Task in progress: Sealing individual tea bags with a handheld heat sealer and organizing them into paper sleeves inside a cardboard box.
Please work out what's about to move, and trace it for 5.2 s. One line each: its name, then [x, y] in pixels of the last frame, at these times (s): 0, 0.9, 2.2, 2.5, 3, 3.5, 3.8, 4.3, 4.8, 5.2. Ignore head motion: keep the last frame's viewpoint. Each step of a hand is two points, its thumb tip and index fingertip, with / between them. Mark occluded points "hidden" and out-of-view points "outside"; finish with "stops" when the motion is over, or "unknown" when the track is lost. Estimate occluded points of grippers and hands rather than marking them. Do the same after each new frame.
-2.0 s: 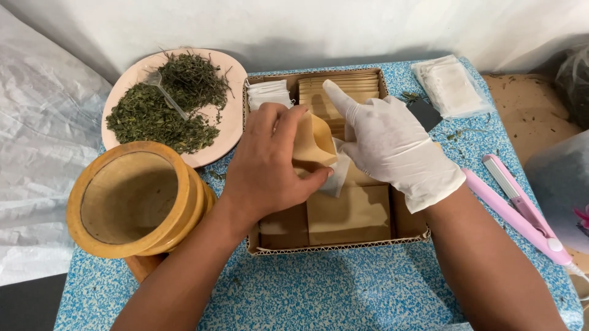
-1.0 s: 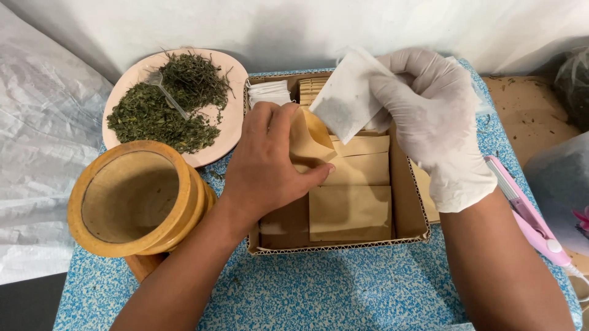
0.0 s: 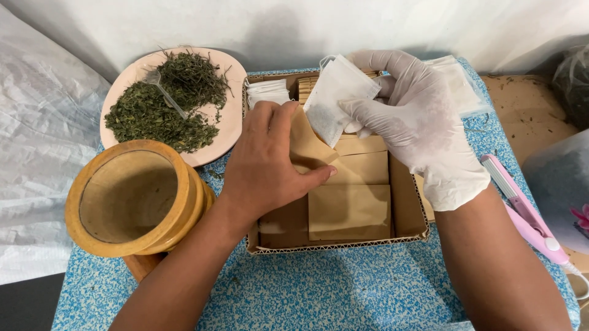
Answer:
white tea bag: [338, 99] [331, 110] [325, 110] [325, 110] [324, 110] [325, 107] [325, 107] [323, 113] stops
left hand: [329, 171]/[298, 112] [330, 170]/[297, 118] [330, 168]/[296, 113] [329, 164]/[296, 113] [332, 165]/[286, 91] stops
right hand: [343, 105]/[347, 63] [344, 107]/[342, 70] [348, 102]/[345, 68] [344, 101]/[343, 67] [341, 101]/[341, 71] [377, 58]/[343, 64] [425, 36]/[347, 66] [331, 114]/[328, 76] [338, 115]/[337, 69] [338, 109]/[338, 71]

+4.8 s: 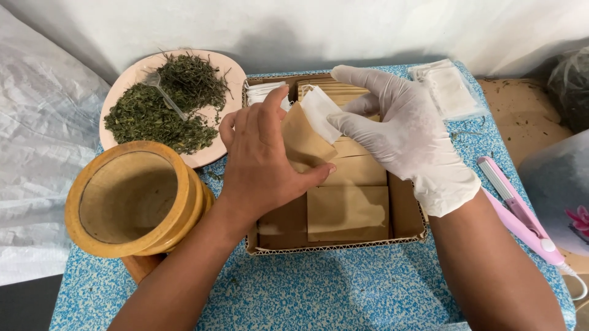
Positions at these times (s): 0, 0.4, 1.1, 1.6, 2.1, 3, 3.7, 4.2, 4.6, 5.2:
white tea bag: [321, 115] [321, 116] [317, 120] [314, 123] [312, 124] hidden hidden hidden hidden hidden
left hand: [332, 168]/[284, 91] [331, 168]/[284, 91] [330, 165]/[284, 92] [330, 165]/[282, 91] [329, 165]/[282, 92] [329, 164]/[285, 96] [326, 167]/[293, 100] [327, 165]/[297, 104] [327, 169]/[303, 109] [326, 168]/[302, 107]
right hand: [337, 117]/[336, 71] [337, 110]/[337, 74] [345, 104]/[339, 67] [338, 114]/[327, 70] [335, 119]/[322, 73] [332, 123]/[324, 71] [327, 135]/[318, 81] [326, 142]/[316, 84] [322, 145]/[311, 81] [317, 153]/[308, 85]

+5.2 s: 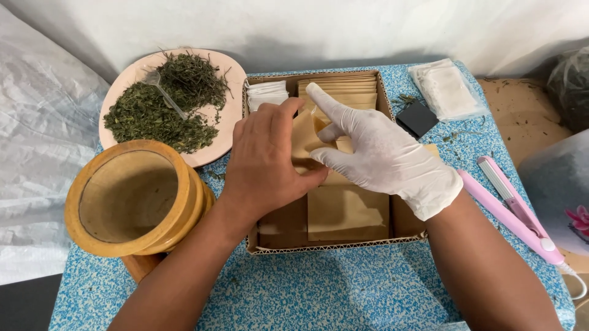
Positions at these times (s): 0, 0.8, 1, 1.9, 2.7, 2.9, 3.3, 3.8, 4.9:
brown paper sleeve: [306, 141] [315, 146] [314, 144] [316, 146] [305, 141] [307, 137] [312, 142] [307, 160] [312, 158]
left hand: [326, 167]/[302, 106] [328, 177]/[312, 110] [328, 173]/[308, 109] [324, 178]/[311, 112] [330, 165]/[298, 107] [336, 170]/[298, 97] [327, 161]/[311, 114] [321, 159]/[305, 138] [315, 145]/[299, 122]
right hand: [317, 152]/[309, 84] [333, 118]/[321, 74] [332, 119]/[321, 78] [323, 116]/[320, 80] [320, 146]/[306, 85] [325, 132]/[315, 78] [328, 127]/[317, 67] [321, 133]/[307, 82] [323, 128]/[320, 70]

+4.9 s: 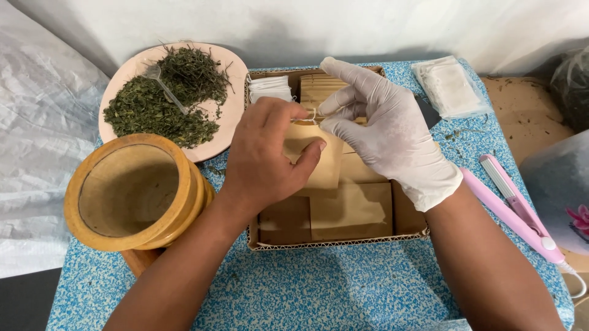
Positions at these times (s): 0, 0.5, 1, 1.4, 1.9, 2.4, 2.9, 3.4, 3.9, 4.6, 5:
brown paper sleeve: [315, 154] [317, 156] [318, 156] [319, 158] [316, 149] [312, 146] stops
left hand: [318, 141]/[303, 117] [318, 137]/[312, 125] [319, 141]/[310, 126] [325, 156]/[316, 125] [314, 139]/[311, 121] [319, 139]/[292, 126] [315, 134]/[291, 122] [317, 139]/[294, 133] [316, 140]/[297, 120] [312, 132]/[293, 117] [317, 145]/[297, 134]
right hand: [327, 123]/[325, 65] [326, 122]/[326, 65] [322, 122]/[326, 65] [325, 124]/[322, 68] [334, 128]/[316, 93] [337, 129]/[318, 84] [335, 129]/[321, 82] [337, 129]/[318, 84] [338, 128]/[319, 82] [340, 126]/[321, 81] [335, 126]/[316, 89]

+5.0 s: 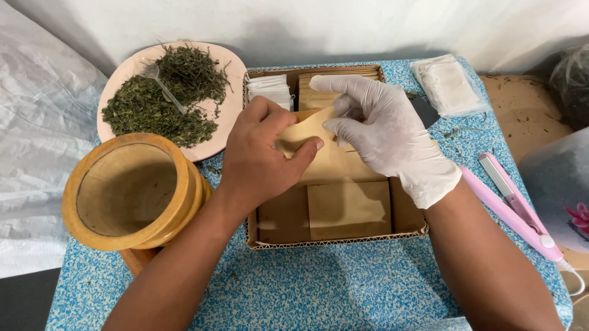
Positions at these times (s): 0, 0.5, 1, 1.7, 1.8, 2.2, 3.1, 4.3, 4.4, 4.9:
brown paper sleeve: [311, 143] [309, 130] [305, 133] [310, 144] [309, 143] [311, 146] [313, 150] [308, 151] [309, 146] [309, 144]
left hand: [316, 143]/[295, 133] [312, 134]/[275, 96] [327, 154]/[291, 83] [324, 169]/[313, 96] [323, 170]/[313, 99] [317, 171]/[318, 108] [323, 175]/[314, 112] [322, 158]/[308, 118] [324, 159]/[305, 108] [329, 143]/[307, 91]
right hand: [334, 125]/[315, 87] [339, 113]/[327, 72] [323, 140]/[303, 114] [315, 157]/[350, 155] [315, 157]/[349, 155] [315, 159]/[347, 156] [335, 137]/[320, 99] [332, 136]/[318, 94] [335, 133]/[323, 92] [354, 120]/[346, 91]

